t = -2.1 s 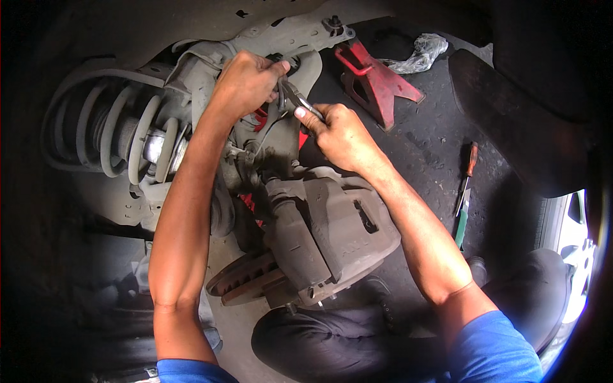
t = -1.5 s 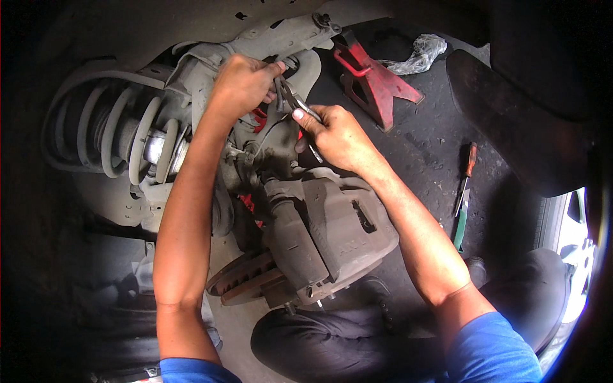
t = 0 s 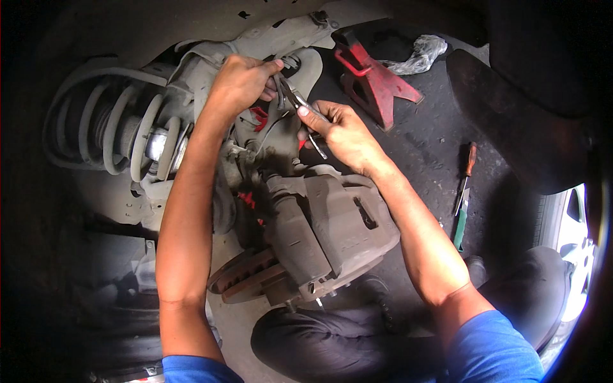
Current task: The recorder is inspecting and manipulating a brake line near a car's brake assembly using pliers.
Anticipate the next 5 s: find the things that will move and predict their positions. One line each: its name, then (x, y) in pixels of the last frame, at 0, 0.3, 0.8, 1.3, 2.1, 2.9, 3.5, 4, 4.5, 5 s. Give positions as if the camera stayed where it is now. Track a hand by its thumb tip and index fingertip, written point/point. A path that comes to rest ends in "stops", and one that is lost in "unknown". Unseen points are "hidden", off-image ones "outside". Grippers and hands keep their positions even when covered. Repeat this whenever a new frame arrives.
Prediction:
right hand: (297, 110)/(303, 131) (296, 109)/(301, 132) (299, 109)/(314, 132) (294, 104)/(300, 131) (298, 106)/(318, 134) (299, 106)/(314, 138) (299, 107)/(317, 136) (294, 111)/(303, 130) (296, 112)/(296, 123) (297, 112)/(300, 124)

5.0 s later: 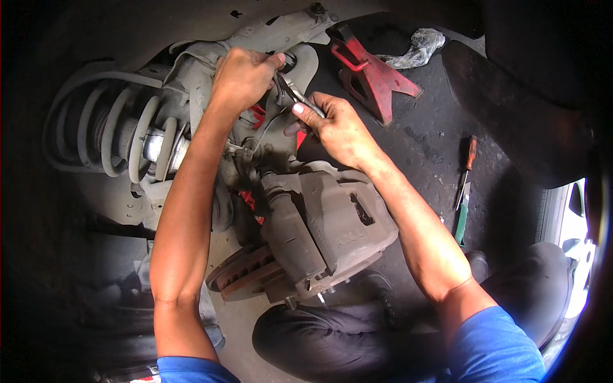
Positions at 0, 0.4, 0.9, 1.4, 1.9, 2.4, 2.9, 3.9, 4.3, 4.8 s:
metal cutting pliers: (300, 99) (300, 97) (295, 99) (302, 96) (304, 92) (302, 96) (305, 96) (338, 122) hidden hidden
grey brake sensor line with metal brackets: (281, 56) (281, 56) (275, 55) (287, 56) (290, 53) (286, 56) (288, 57) (283, 59) (291, 66) (299, 73)
left hand: (282, 57)/(272, 68) (283, 58)/(273, 68) (279, 54)/(272, 65) (289, 60)/(273, 67) (292, 56)/(274, 63) (288, 58)/(282, 68) (289, 62)/(276, 68) (280, 63)/(275, 71) (289, 66)/(281, 76) (296, 73)/(284, 76)
right hand: (294, 108)/(298, 120) (294, 107)/(311, 122) (291, 102)/(297, 123) (297, 106)/(312, 124) (299, 100)/(311, 122) (298, 104)/(307, 123) (299, 103)/(318, 121) (340, 121)/(346, 134) (312, 112)/(313, 124) (274, 100)/(280, 108)

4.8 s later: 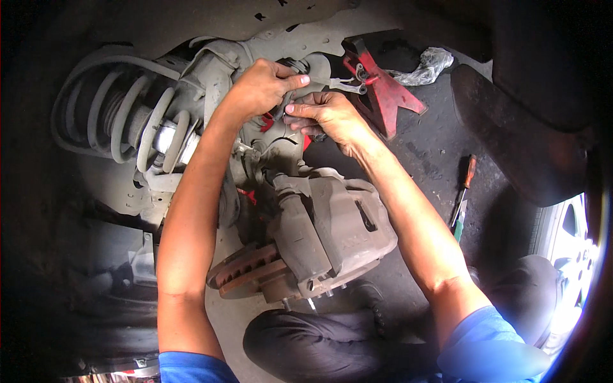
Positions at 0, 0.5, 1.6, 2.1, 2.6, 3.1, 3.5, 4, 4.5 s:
grey brake sensor line with metal brackets: (312, 80) (309, 92) (313, 89) (306, 91) (310, 92) (308, 95) (309, 98) (328, 99) (324, 98)
left hand: (310, 80)/(297, 82) (308, 96)/(298, 95) (296, 88)/(294, 83) (296, 87)/(295, 80) (298, 88)/(285, 91) (303, 105)/(298, 108) (300, 102)/(298, 107) (325, 90)/(306, 86) (324, 93)/(311, 93)
right hand: (286, 105)/(291, 113) (293, 108)/(291, 111) (300, 93)/(296, 105) (303, 96)/(294, 106) (313, 95)/(304, 104) (320, 102)/(309, 109) (321, 103)/(331, 106) (326, 107)/(328, 104) (412, 140)/(418, 137)

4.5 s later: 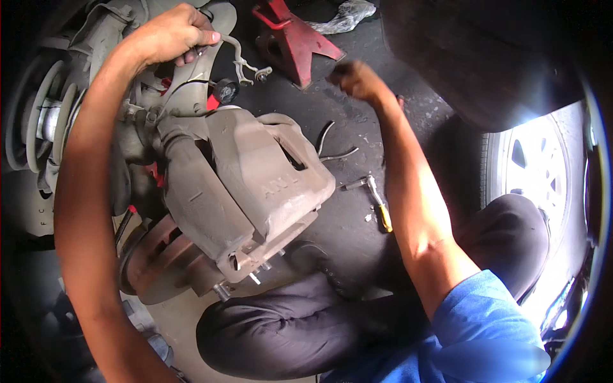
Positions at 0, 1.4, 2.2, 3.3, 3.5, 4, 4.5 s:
metal cutting pliers: (328, 148) (283, 80) (228, 34) (250, 36) (267, 21) (233, 32) (226, 41)
grey brake sensor line with metal brackets: (230, 41) (211, 38) (193, 46) (212, 47) (220, 41) (221, 46) (228, 55)
left hand: (229, 34)/(215, 38) (208, 31)/(198, 43) (181, 42)/(177, 46) (198, 51)/(197, 63) (200, 49)/(197, 59) (195, 47)/(192, 58) (195, 48)/(192, 57)
right hand: (334, 82)/(340, 79) (288, 69)/(287, 74) (213, 43)/(219, 49) (230, 50)/(237, 58) (254, 34)/(257, 35) (245, 48)/(266, 34) (254, 61)/(257, 44)

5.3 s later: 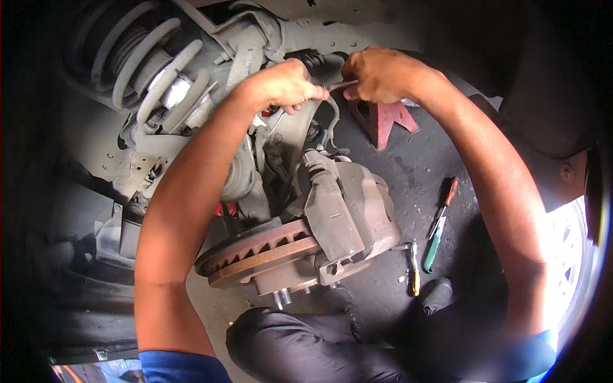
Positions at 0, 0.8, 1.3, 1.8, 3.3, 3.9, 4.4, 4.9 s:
metal cutting pliers: (343, 84) (353, 105) (343, 108) stops
grey brake sensor line with metal brackets: (332, 103) (337, 108) (341, 115) (347, 118) (343, 115) stops
right hand: (346, 94)/(348, 81) (367, 128)/(374, 117) (362, 132)/(366, 122) (365, 128)/(366, 118) (359, 126)/(363, 116) (360, 125)/(363, 113) stops

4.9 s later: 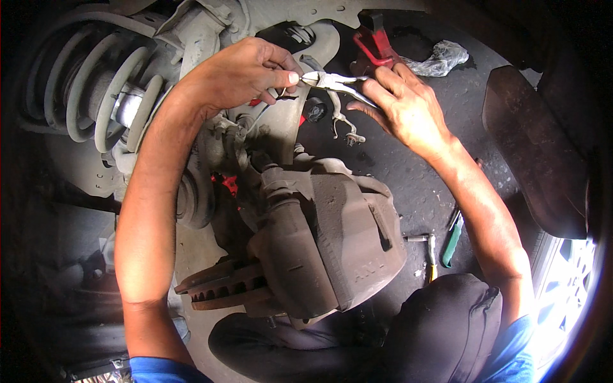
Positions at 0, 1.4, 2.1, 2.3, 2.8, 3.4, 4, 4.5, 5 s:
metal cutting pliers: (336, 83) (335, 81) (338, 77) (337, 77) (337, 77) (336, 79) (336, 79) (335, 79) (356, 69)
grey brake sensor line with metal brackets: (333, 97) (329, 94) (339, 90) (336, 92) (334, 90) (333, 90) (335, 92) (332, 91) (325, 78)
right hand: (361, 106)/(364, 86) (368, 94)/(372, 78) (368, 88)/(370, 60) (367, 87)/(369, 61) (367, 86)/(369, 64) (373, 87)/(368, 71) (366, 96)/(366, 70) (365, 91)/(364, 71) (359, 81)/(375, 81)

